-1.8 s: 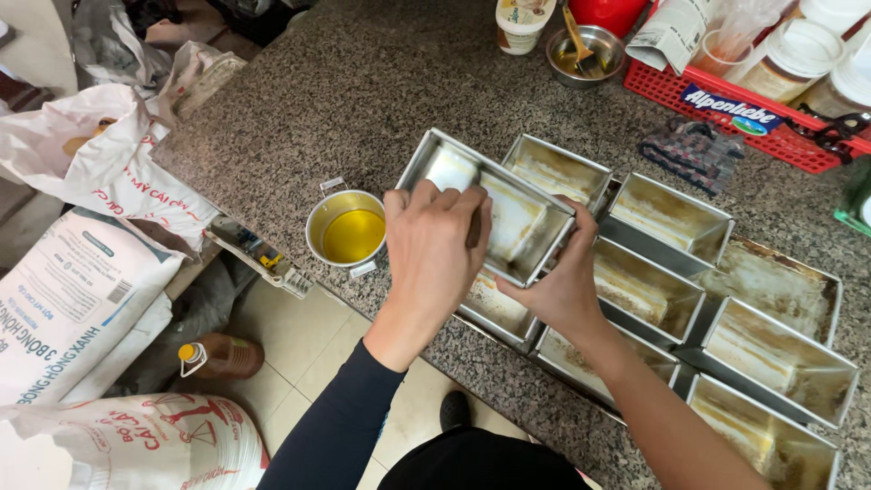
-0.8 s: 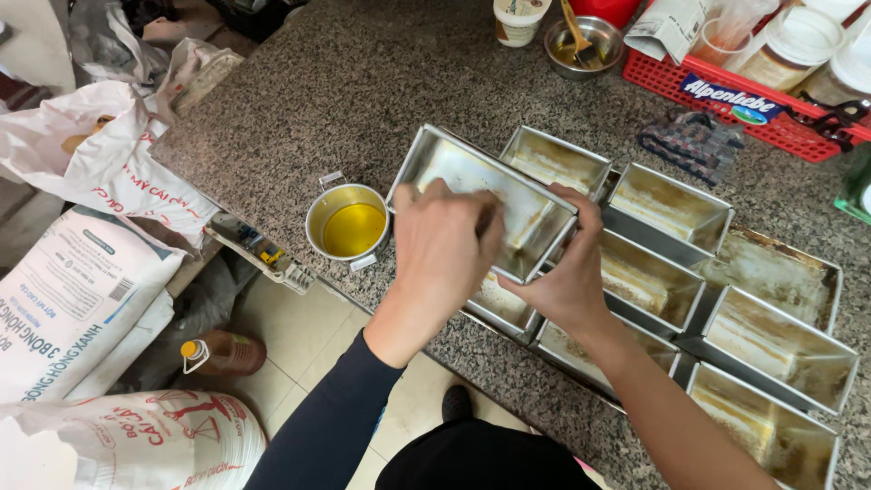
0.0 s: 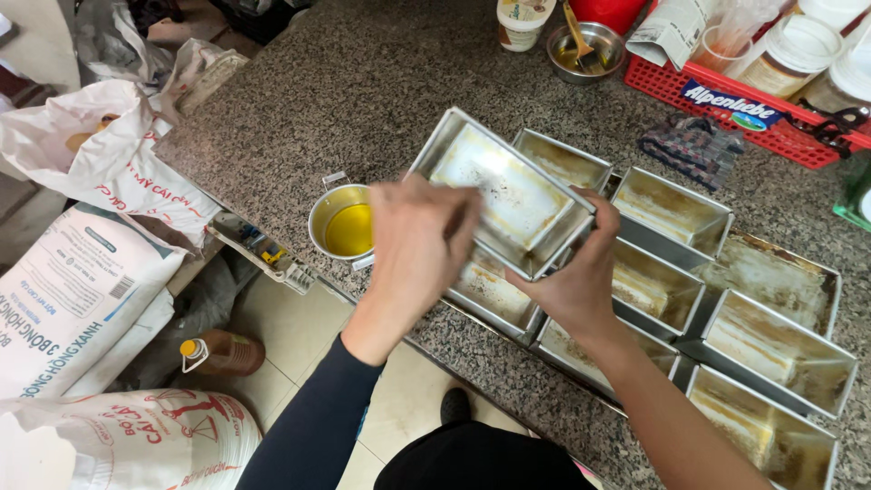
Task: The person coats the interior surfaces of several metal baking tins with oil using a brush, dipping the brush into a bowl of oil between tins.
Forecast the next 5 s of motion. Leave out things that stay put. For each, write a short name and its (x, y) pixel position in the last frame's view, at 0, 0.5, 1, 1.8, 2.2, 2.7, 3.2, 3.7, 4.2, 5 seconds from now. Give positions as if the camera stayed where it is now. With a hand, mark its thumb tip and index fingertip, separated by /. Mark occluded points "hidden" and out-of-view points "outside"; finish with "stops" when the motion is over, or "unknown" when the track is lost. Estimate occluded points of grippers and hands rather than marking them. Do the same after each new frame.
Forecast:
rectangular metal loaf tin: (498, 193) (494, 198) (504, 204) (612, 233) (643, 235) (663, 240) (707, 279) (703, 291) (717, 284) (690, 279)
flat brush with dark brown handle: (457, 218) (492, 231) (501, 227) (584, 254) (664, 270) (702, 265) (640, 268) (669, 305) (658, 291) (639, 251)
left hand: (478, 207)/(484, 199) (497, 223)/(499, 216) (507, 216)/(510, 209) (607, 261)/(612, 250) (673, 257)/(678, 236) (713, 267)/(713, 250) (662, 260)/(654, 251) (654, 301)/(667, 290) (659, 284)/(666, 265) (656, 254)/(643, 246)
right hand: (499, 263)/(586, 190) (497, 268)/(580, 200) (504, 276)/(593, 210) (597, 306)/(718, 245) (629, 312)/(757, 255) (658, 321)/(780, 239) (712, 351)/(792, 236) (712, 354)/(790, 238) (720, 354)/(794, 238) (698, 347)/(779, 239)

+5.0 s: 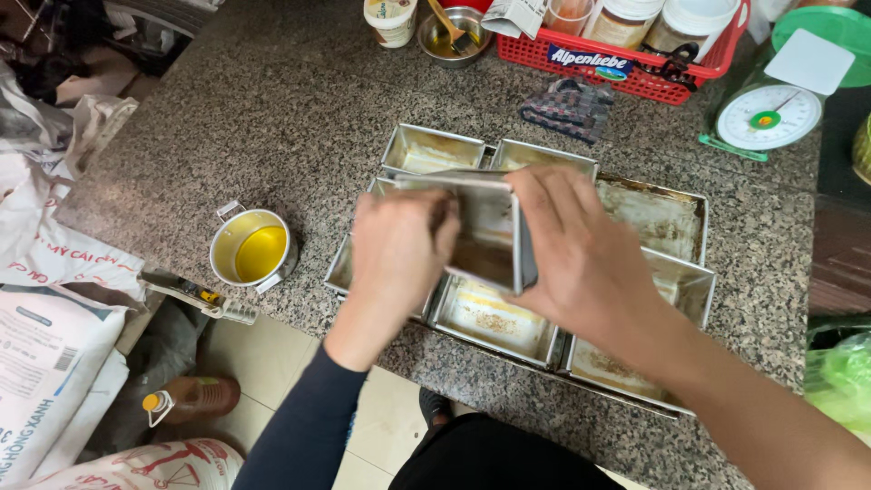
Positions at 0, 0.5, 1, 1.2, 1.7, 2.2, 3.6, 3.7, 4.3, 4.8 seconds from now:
rectangular metal loaf tin: (471, 229) (466, 214) (474, 215) (463, 215) (486, 209) (474, 216) (670, 77) (672, 78) (631, 79) (586, 87)
flat brush with dark brown handle: (442, 212) (461, 240) (439, 244) (453, 243) (425, 223) (447, 202) (709, 274) (685, 243) (658, 259) (626, 221)
left hand: (456, 212)/(447, 207) (447, 237)/(456, 229) (428, 235)/(444, 235) (459, 235)/(461, 229) (441, 208)/(435, 201) (454, 190)/(448, 181) (678, 281)/(724, 234) (665, 254)/(702, 208) (628, 267)/(652, 224) (614, 259)/(642, 208)
right hand: (504, 288)/(517, 176) (504, 276)/(515, 169) (511, 279)/(515, 173) (504, 278)/(510, 176) (502, 286)/(530, 161) (498, 290)/(538, 163) (686, 205)/(691, 186) (679, 185)/(703, 169) (601, 170)/(731, 165) (588, 166)/(711, 156)

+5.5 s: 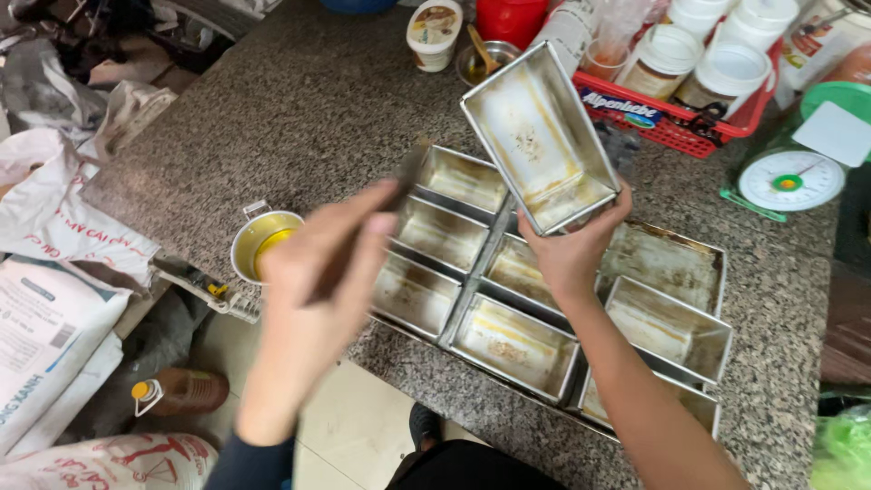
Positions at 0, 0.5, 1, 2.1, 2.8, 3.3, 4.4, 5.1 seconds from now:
rectangular metal loaf tin: (542, 139) (411, 190) (397, 206) (360, 208) (453, 205) (497, 203) (561, 200) (556, 206)
flat brush with dark brown handle: (370, 222) (218, 254) (266, 237) (364, 256) (494, 286) (515, 288) (497, 279) (511, 272)
left hand: (384, 226)/(386, 192) (229, 243)/(229, 242) (281, 237)/(271, 243) (361, 271)/(382, 241) (482, 296)/(512, 273) (499, 303)/(522, 285) (482, 284)/(501, 258) (480, 269)/(490, 256)
right hand: (521, 212)/(619, 176) (423, 248)/(479, 182) (407, 255)/(462, 194) (409, 258)/(410, 192) (502, 264)/(534, 205) (532, 268)/(578, 209) (589, 259)/(652, 212) (581, 274)/(631, 228)

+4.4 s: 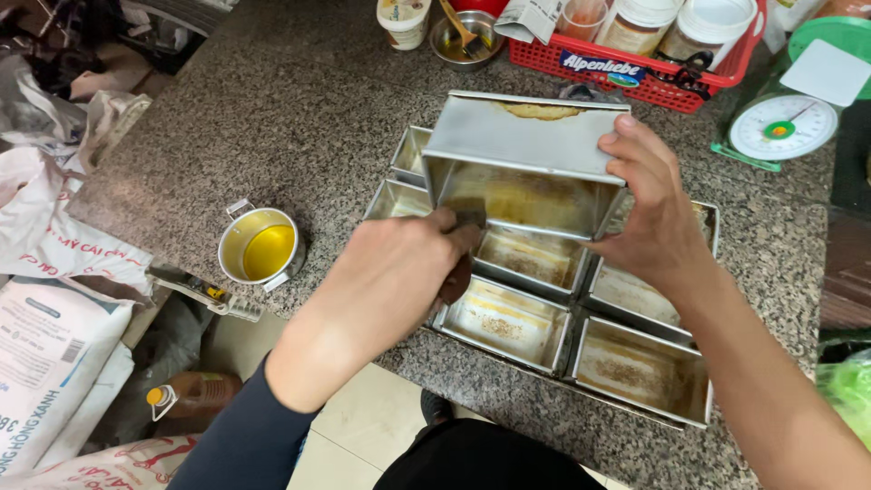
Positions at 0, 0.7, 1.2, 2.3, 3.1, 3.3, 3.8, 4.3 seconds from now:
rectangular metal loaf tin: (525, 165) (522, 171) (488, 173) (508, 151) (504, 158) (513, 157) (502, 158) (503, 148)
flat brush with dark brown handle: (463, 248) (480, 241) (515, 255) (449, 218) (442, 217) (436, 228) (443, 219) (447, 246)
left hand: (448, 255)/(466, 227) (448, 241)/(457, 227) (494, 262)/(525, 235) (461, 240)/(478, 208) (435, 228)/(462, 192) (420, 237)/(446, 203) (422, 230)/(439, 201) (433, 253)/(454, 220)
right hand: (561, 222)/(611, 167) (555, 238)/(593, 185) (533, 239)/(580, 182) (540, 224)/(577, 174) (538, 225)/(578, 175) (547, 227)/(591, 173) (537, 225)/(586, 172) (533, 218)/(584, 155)

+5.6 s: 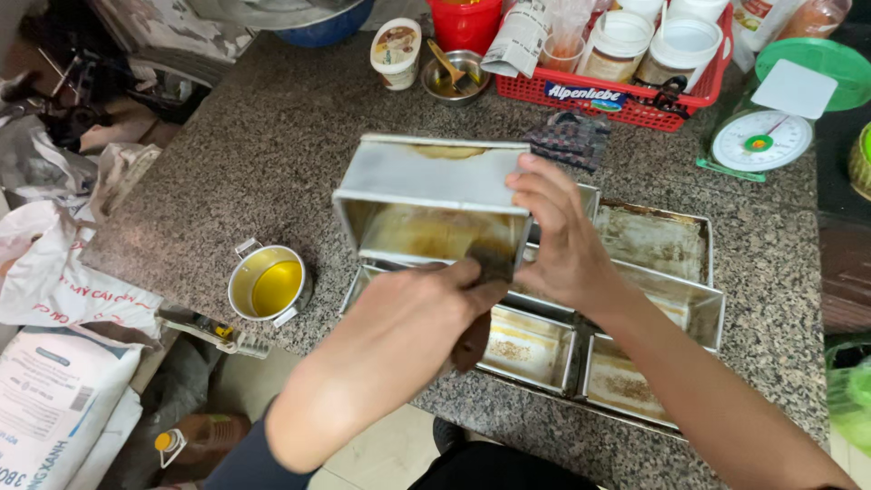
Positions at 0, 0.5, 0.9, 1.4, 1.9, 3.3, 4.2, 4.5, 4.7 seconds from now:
rectangular metal loaf tin: (435, 201) (425, 211) (408, 245) (408, 251) (398, 258) (461, 339) (486, 343) (496, 338) (500, 346)
flat brush with dark brown handle: (480, 302) (197, 287) (245, 280) (275, 273) (259, 290) (427, 280) (439, 304) (435, 313) (459, 346)
left hand: (461, 324)/(488, 291) (217, 277)/(224, 267) (257, 272)/(256, 273) (284, 271)/(275, 280) (263, 277)/(265, 271) (460, 299)/(464, 292) (472, 323)/(472, 315) (470, 328)/(470, 319) (484, 345)/(484, 334)
right hand: (486, 264)/(519, 194) (456, 268)/(487, 180) (436, 291)/(469, 209) (428, 291)/(464, 222) (425, 292)/(455, 220) (518, 357)/(495, 265) (547, 363)/(516, 269) (556, 362)/(527, 267) (563, 364)/(534, 268)

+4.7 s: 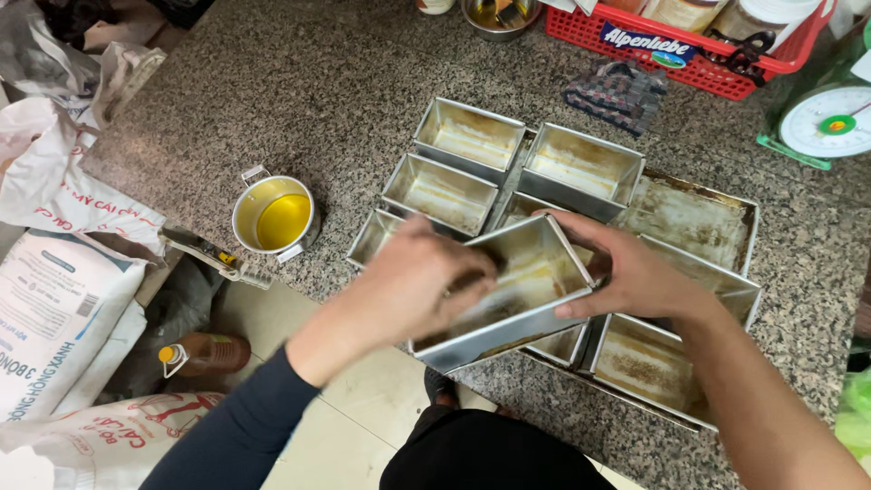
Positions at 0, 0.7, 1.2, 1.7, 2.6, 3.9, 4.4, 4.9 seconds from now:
rectangular metal loaf tin: (501, 290) (522, 278) (521, 276) (514, 274) (474, 291) (489, 307) (485, 306) (488, 287)
flat brush with dark brown handle: (463, 282) (430, 263) (472, 309) (449, 277) (472, 252) (438, 225) (451, 220) (450, 262)
left hand: (490, 283)/(491, 272) (457, 279)/(465, 273) (470, 311)/(464, 309) (450, 297)/(450, 293) (491, 259)/(496, 249) (453, 246)/(458, 245) (470, 255)/(472, 248) (468, 270)/(466, 262)
right hand: (565, 313)/(548, 214) (586, 305)/(559, 199) (577, 310)/(539, 194) (561, 311)/(524, 191) (537, 303)/(509, 205) (552, 317)/(503, 218) (551, 316)/(508, 214) (553, 313)/(518, 206)

